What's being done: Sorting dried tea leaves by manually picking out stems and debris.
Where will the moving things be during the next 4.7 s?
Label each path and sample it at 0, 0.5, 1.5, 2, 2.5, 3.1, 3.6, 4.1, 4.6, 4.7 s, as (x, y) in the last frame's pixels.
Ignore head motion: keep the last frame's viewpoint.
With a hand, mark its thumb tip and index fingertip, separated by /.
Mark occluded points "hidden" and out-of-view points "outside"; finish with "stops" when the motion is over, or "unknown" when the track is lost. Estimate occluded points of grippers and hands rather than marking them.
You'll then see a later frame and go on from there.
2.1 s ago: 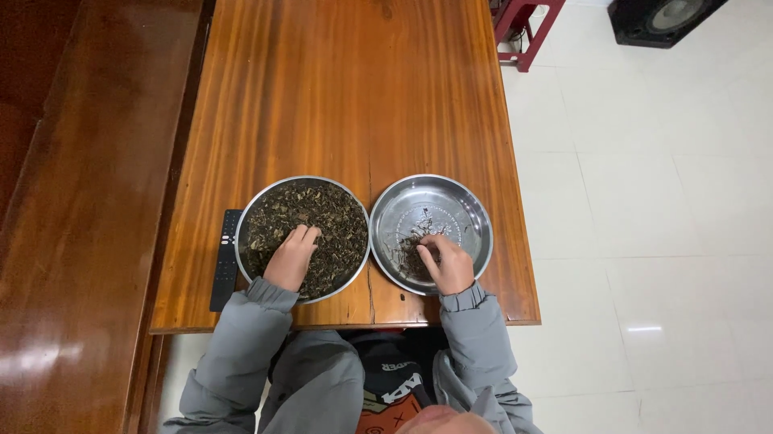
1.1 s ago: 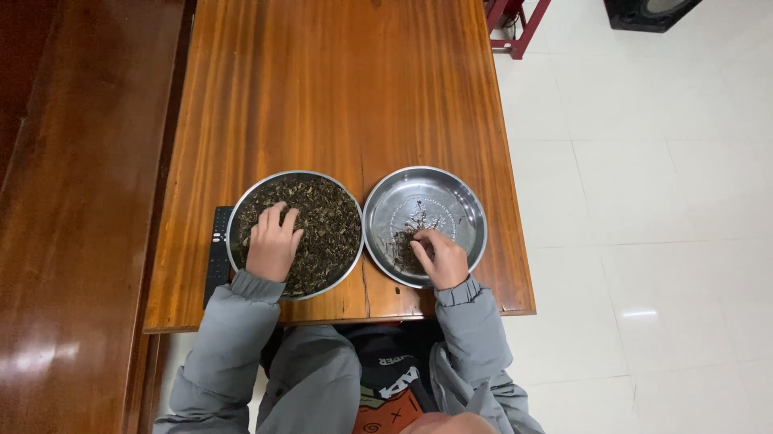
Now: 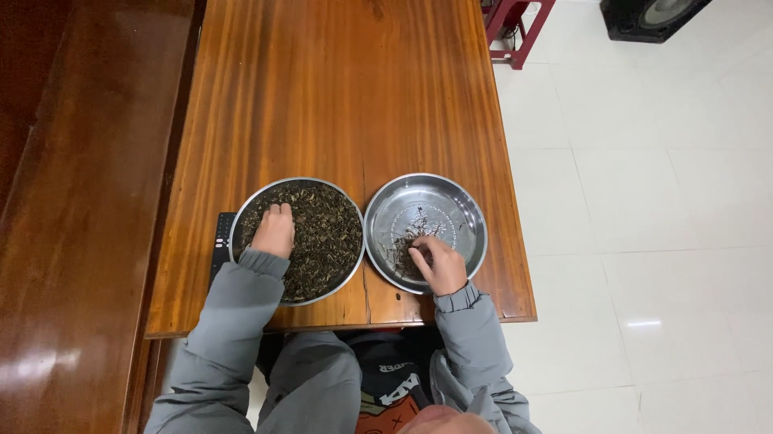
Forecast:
dried tea stem: hidden hidden hidden hidden hidden (289, 227) (324, 236) (377, 257) stops
left hand: (287, 225)/(286, 213) (286, 232)/(295, 212) (294, 227)/(290, 216) (283, 217)/(273, 221) (292, 226)/(289, 217) (289, 224)/(285, 224) (326, 239)/(327, 233) (368, 257)/(381, 258) (361, 265)/(387, 256) (367, 266)/(385, 258)
right hand: (413, 249)/(415, 244) (412, 250)/(414, 245) (410, 252)/(412, 246) (407, 250)/(410, 246) (411, 251)/(413, 245) (411, 251)/(413, 246) (399, 255)/(399, 249) (376, 262)/(370, 262) (378, 265)/(377, 269) (377, 268)/(377, 271)

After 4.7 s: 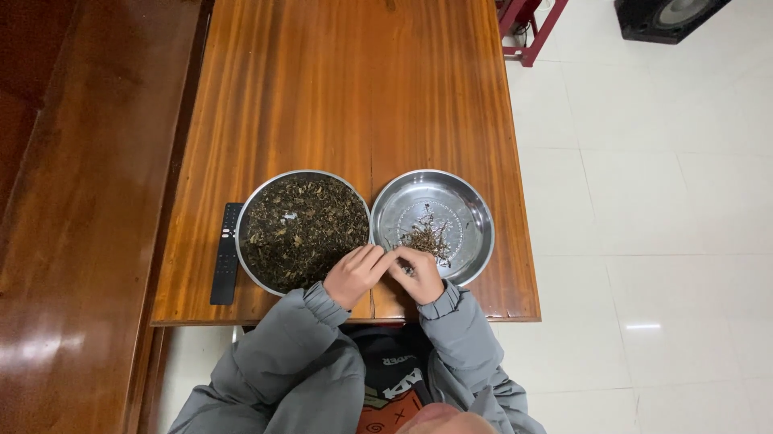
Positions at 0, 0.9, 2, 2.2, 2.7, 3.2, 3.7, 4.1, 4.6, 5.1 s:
dried tea stem: hidden hidden (285, 231) (295, 230) (378, 244) (410, 235) hidden hidden hidden hidden
left hand: (376, 261)/(395, 254) (271, 248)/(262, 247) (290, 230)/(283, 233) (301, 229)/(293, 232) (377, 251)/(377, 247) (410, 242)/(405, 240) (429, 241)/(426, 230) (420, 241)/(430, 231) (348, 209)/(347, 191) (326, 260)/(315, 235)
right hand: (386, 263)/(386, 266) (430, 236)/(435, 239) (420, 239)/(423, 239) (414, 242)/(416, 241) (379, 249)/(380, 251) (414, 235)/(411, 236) (441, 231)/(441, 240) (424, 238)/(423, 250) (411, 242)/(403, 237) (406, 243)/(400, 240)

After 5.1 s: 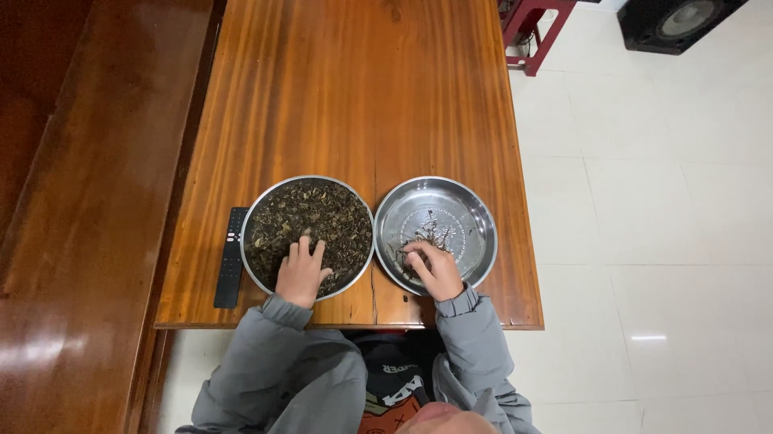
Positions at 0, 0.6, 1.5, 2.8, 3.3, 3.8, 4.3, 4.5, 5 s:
dried tea stem: hidden hidden hidden hidden hidden hidden (329, 239) (331, 243) (386, 265)
left hand: (331, 268)/(320, 243) (321, 254)/(314, 252) (320, 250)/(320, 241) (317, 215)/(315, 210) (333, 251)/(322, 247) (326, 247)/(323, 240) (316, 253)/(328, 241) (328, 241)/(329, 243) (385, 273)/(385, 264)
right hand: (411, 253)/(405, 249) (413, 253)/(406, 250) (408, 255)/(405, 250) (399, 265)/(397, 258) (397, 263)/(396, 256) (402, 260)/(401, 253) (396, 262)/(394, 254) (396, 262)/(394, 255) (384, 266)/(385, 264)

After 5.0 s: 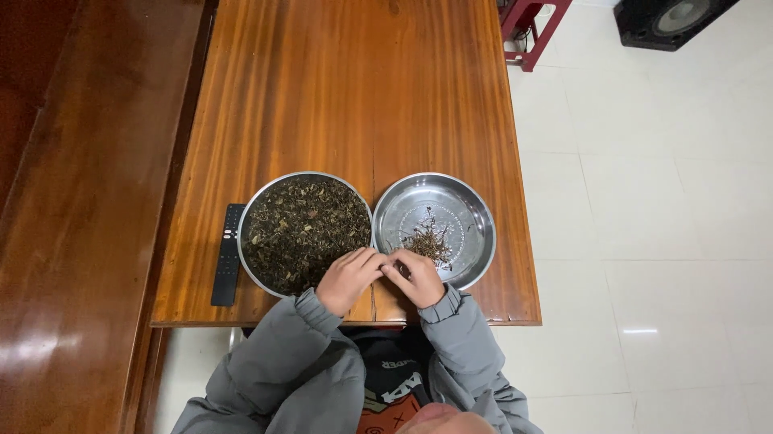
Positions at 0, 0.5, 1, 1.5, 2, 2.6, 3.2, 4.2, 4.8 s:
dried tea stem: (384, 264) (409, 251) hidden hidden hidden hidden hidden hidden hidden
dried tea stem: hidden hidden hidden hidden hidden hidden hidden (334, 245) (391, 259)
left hand: (383, 271)/(383, 262) (365, 257)/(362, 256) (317, 240)/(314, 242) (332, 247)/(335, 242) (335, 251)/(329, 245) (334, 249)/(327, 244) (333, 245)/(327, 239) (336, 245)/(329, 249) (386, 263)/(386, 265)
right hand: (382, 265)/(383, 263) (408, 250)/(410, 251) (427, 247)/(432, 242) (421, 248)/(424, 243) (422, 247)/(425, 241) (421, 247)/(422, 242) (420, 248)/(421, 242) (413, 250)/(414, 244) (390, 261)/(387, 257)

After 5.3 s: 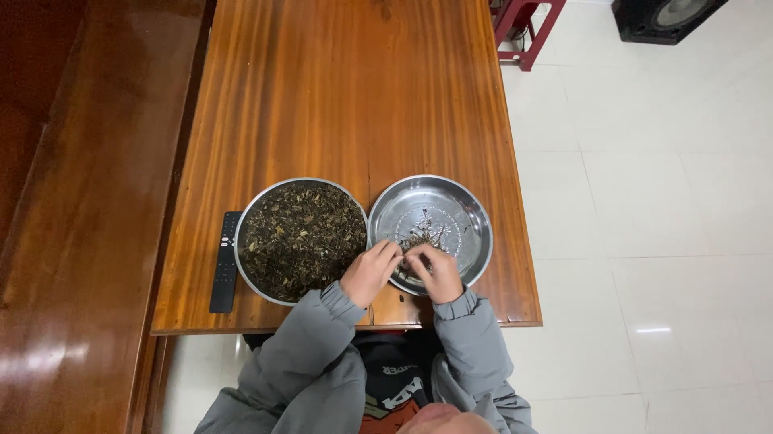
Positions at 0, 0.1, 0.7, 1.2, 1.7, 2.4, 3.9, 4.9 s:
left hand: (403, 258)/(400, 258) (407, 254)/(402, 253) (350, 262)/(353, 254) (313, 274)/(298, 254) (306, 243)/(304, 235) (304, 249)/(301, 247) (369, 264)/(371, 265) (293, 242)/(287, 251)
right hand: (408, 257)/(404, 254) (417, 250)/(415, 248) (426, 245)/(428, 241) (415, 248)/(415, 244) (416, 252)/(417, 248) (411, 252)/(412, 249) (374, 262)/(371, 260) (424, 242)/(424, 238)

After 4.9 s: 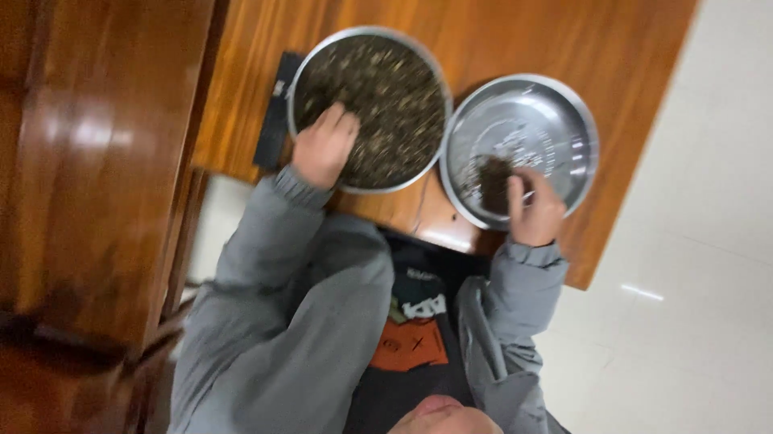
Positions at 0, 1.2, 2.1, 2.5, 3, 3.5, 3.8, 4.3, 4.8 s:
dried tea stem: hidden hidden hidden hidden (423, 166) (469, 159) (520, 163) hidden hidden
left hand: (359, 121)/(348, 130) (356, 127)/(355, 106) (359, 121)/(355, 108) (365, 131)/(361, 117) (415, 170)/(415, 165) (399, 164)/(388, 154) (360, 172)/(338, 146) (360, 157)/(358, 134) (361, 113)/(365, 99)
right hand: (514, 175)/(516, 170) (499, 176)/(502, 168) (496, 177)/(497, 168) (484, 175)/(487, 167) (426, 169)/(429, 169) (467, 161)/(471, 162) (521, 164)/(523, 166) (517, 169)/(525, 168) (505, 171)/(512, 168)

